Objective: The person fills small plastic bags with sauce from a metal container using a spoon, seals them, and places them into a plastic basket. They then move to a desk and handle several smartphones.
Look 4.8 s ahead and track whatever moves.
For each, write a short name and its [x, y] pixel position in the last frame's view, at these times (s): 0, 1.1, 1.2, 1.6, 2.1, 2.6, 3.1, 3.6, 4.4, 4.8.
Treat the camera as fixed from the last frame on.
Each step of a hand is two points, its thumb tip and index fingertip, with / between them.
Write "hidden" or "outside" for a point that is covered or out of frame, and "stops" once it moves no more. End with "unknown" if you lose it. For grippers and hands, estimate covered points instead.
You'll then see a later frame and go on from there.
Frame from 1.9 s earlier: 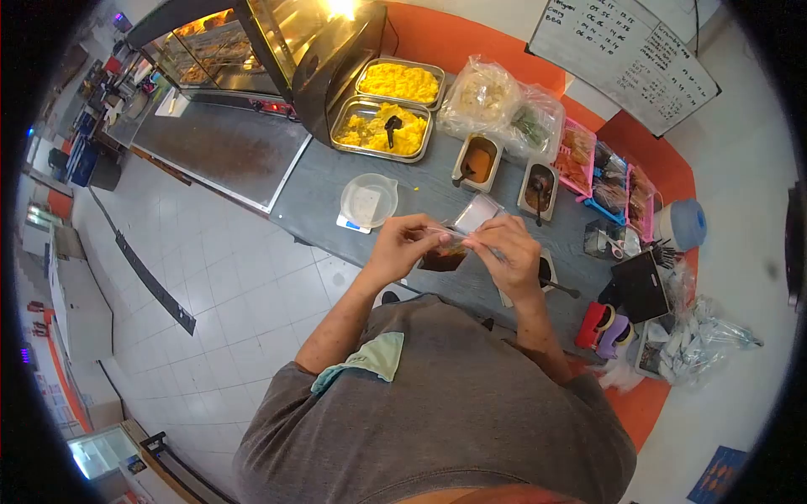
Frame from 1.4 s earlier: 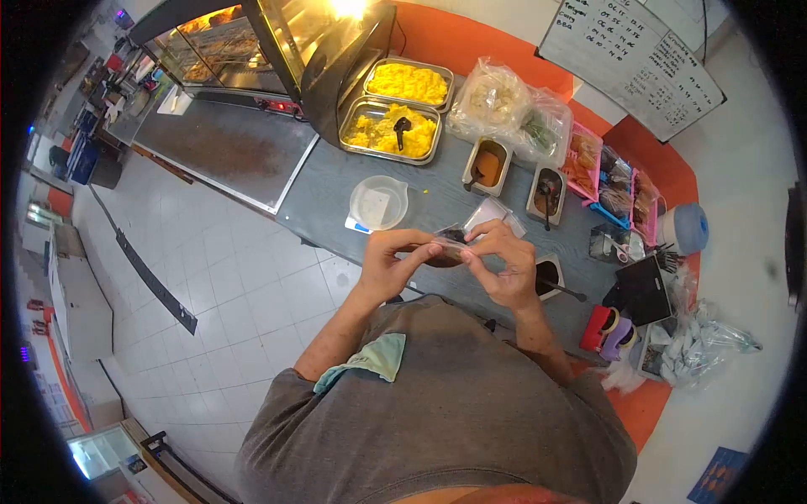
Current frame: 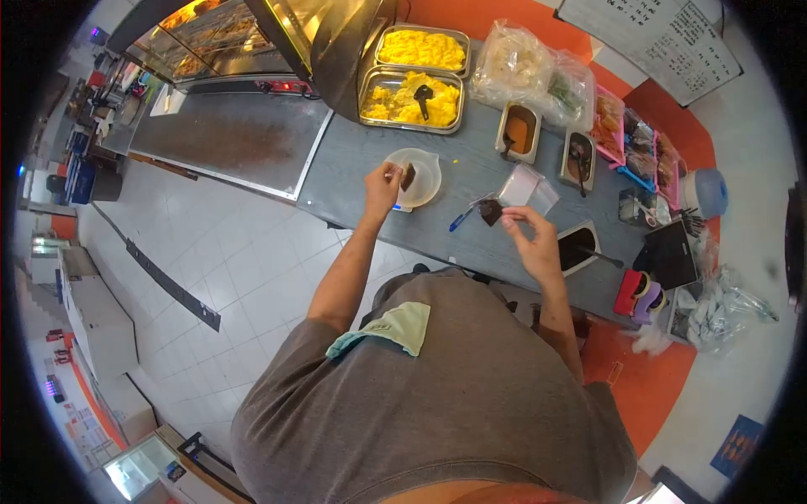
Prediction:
small zip bag of dark sauce: [406, 176] [491, 218] [492, 217] [490, 214] stops
small clear zip bag: hidden [546, 198] [545, 196] [532, 222] [544, 246] [549, 252] [545, 231] [556, 222] [565, 221] [577, 226]
left hand: [400, 170]/[398, 168] [493, 208]/[488, 200] [492, 209]/[487, 199] [532, 206]/[532, 207] [545, 246]/[541, 244] [550, 250]/[547, 253] [532, 237]/[529, 234] [551, 218]/[547, 213] [564, 231]/[556, 226] [566, 226]/[568, 220]
right hand: [504, 223]/[505, 213] [538, 215]/[537, 202] [537, 218]/[537, 200] [537, 247]/[532, 214] [557, 244]/[551, 240] [552, 249]/[550, 255] [553, 245]/[558, 247] [566, 233]/[571, 230] [575, 226]/[588, 225] [582, 227]/[588, 228]

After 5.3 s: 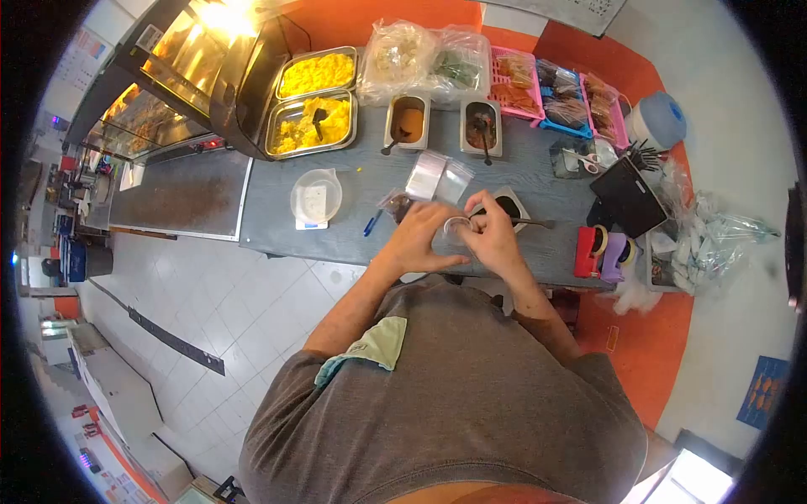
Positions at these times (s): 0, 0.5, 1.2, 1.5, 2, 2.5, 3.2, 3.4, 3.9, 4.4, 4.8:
small clear zip bag: [454, 231] [457, 244] [476, 228] [456, 226] [455, 221] [483, 216] [480, 216] [477, 217] [401, 210] [302, 197] [301, 198]
long black sauce spoon: [531, 222] [525, 221] [530, 220] [522, 225] [527, 211] [543, 219] [539, 229] [538, 220] [522, 222] [507, 214] [507, 214]
metal container of dark sauce: [503, 210] [503, 210] [497, 226] [485, 220] stops
left hand: [460, 242]/[464, 218] [471, 251]/[466, 247] [483, 241]/[480, 226] [466, 239]/[460, 229] [456, 231]/[450, 222] [490, 227]/[487, 218] [490, 225]/[489, 213] [487, 227]/[486, 216] [414, 208]/[411, 199] [306, 195]/[297, 191] [310, 206]/[289, 196]
right hand: [456, 224]/[467, 211] [525, 228]/[524, 234] [530, 218]/[527, 220] [534, 223]/[533, 227] [541, 209]/[539, 215] [544, 221]/[547, 217] [537, 234]/[541, 229] [539, 227]/[542, 222] [526, 221]/[524, 220] [551, 206]/[553, 207] [544, 212]/[551, 213]

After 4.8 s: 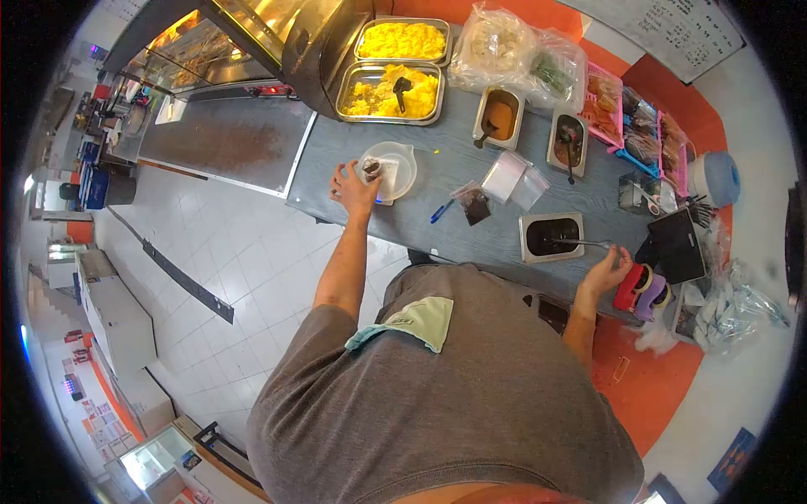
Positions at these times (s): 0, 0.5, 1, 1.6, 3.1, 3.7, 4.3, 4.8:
small clear zip bag: [371, 169] [381, 163] [478, 211] [487, 216] [493, 227] [500, 230] [544, 252] [516, 239]
left hand: [379, 179]/[358, 164] [391, 159]/[391, 150] [475, 204]/[480, 198] [478, 216]/[480, 205] [483, 222]/[488, 219] [495, 226]/[496, 222] [538, 256]/[541, 249] [501, 227]/[505, 229]
right hand: [614, 246]/[619, 249] [553, 215]/[553, 212] [504, 209]/[498, 206] [504, 215]/[501, 216] [504, 229]/[510, 223] [514, 236]/[520, 231] [555, 255]/[561, 251] [543, 245]/[548, 243]

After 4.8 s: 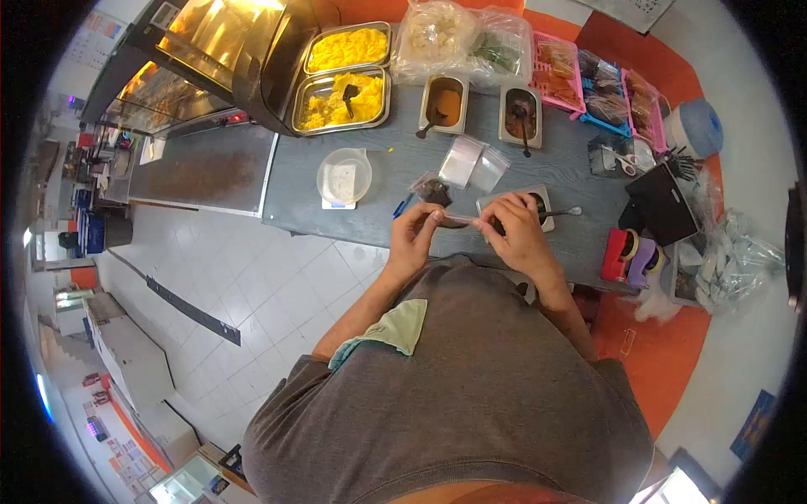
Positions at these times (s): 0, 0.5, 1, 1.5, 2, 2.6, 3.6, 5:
small clear zip bag: [455, 220] [427, 189] stops
small clear zip bag: hidden hidden [465, 155] [459, 194] [412, 183] [406, 183] [416, 189] [495, 211]
left hand: [437, 211]/[443, 213] [441, 195]/[430, 174] [480, 174]/[477, 161] [453, 197]/[435, 196] [398, 193]/[384, 184] [396, 195]/[386, 196] [400, 180]/[411, 177] [492, 212]/[497, 193]
right hand: [484, 222]/[490, 219] [522, 236]/[528, 237] [541, 255]/[546, 254] [468, 201]/[466, 191] [419, 206]/[423, 206] [414, 199]/[422, 199] [441, 190]/[434, 176] [504, 214]/[512, 207]

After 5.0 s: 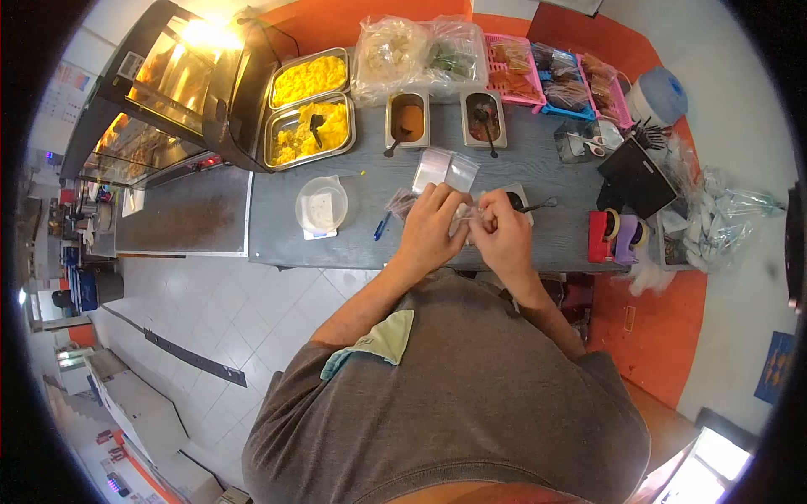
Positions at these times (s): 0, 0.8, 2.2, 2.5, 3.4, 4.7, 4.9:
small clear zip bag: [468, 215] [457, 229] [450, 227] [466, 222] [487, 213] [473, 218] [484, 213]
long black sauce spoon: [537, 205] [516, 206] [520, 215] [528, 206] [533, 223] [523, 210] [516, 209]
left hand: [465, 217]/[466, 198] [473, 240]/[467, 232] [462, 239]/[453, 234] [470, 235]/[459, 226] [499, 224]/[496, 207] [463, 218]/[473, 206] [474, 209]/[486, 199]
right hand: [478, 216]/[484, 208] [529, 199]/[524, 197] [554, 208]/[549, 211] [561, 200]/[557, 205] [568, 230]/[572, 229] [542, 203]/[540, 205] [541, 197]/[548, 188]

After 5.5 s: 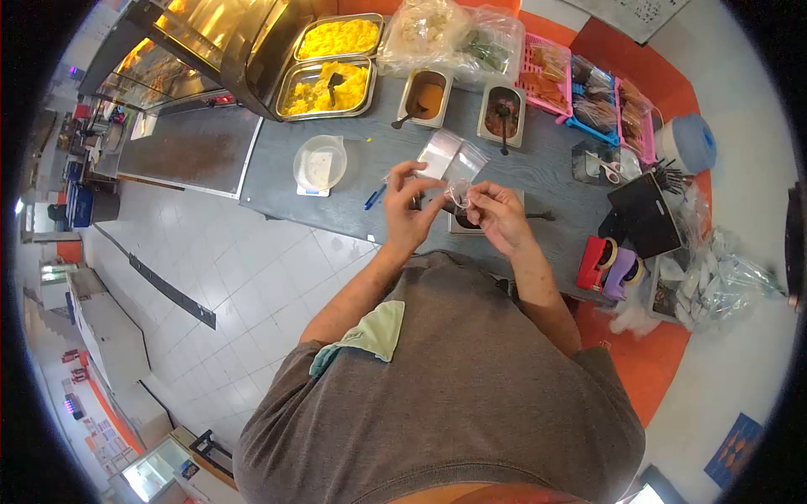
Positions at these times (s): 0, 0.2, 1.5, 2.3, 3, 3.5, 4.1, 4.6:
small clear zip bag: [456, 198] [448, 185] [361, 174] [302, 164] [307, 153] hidden hidden hidden
small clear zip bag: hidden hidden hidden hidden hidden [435, 147] [473, 160] [481, 194]
left hand: [442, 196]/[445, 183] [425, 195]/[430, 186] [351, 160]/[358, 161] [287, 161]/[287, 157] [299, 146]/[302, 146] [428, 175]/[440, 157] [480, 167]/[472, 160] [469, 180]/[468, 183]
right hand: [476, 195]/[472, 193] [465, 178]/[466, 179] [375, 169]/[376, 166] [499, 162]/[510, 158] [521, 274]/[523, 270] [513, 274]/[537, 276] [555, 278]/[552, 277] [488, 204]/[488, 199]

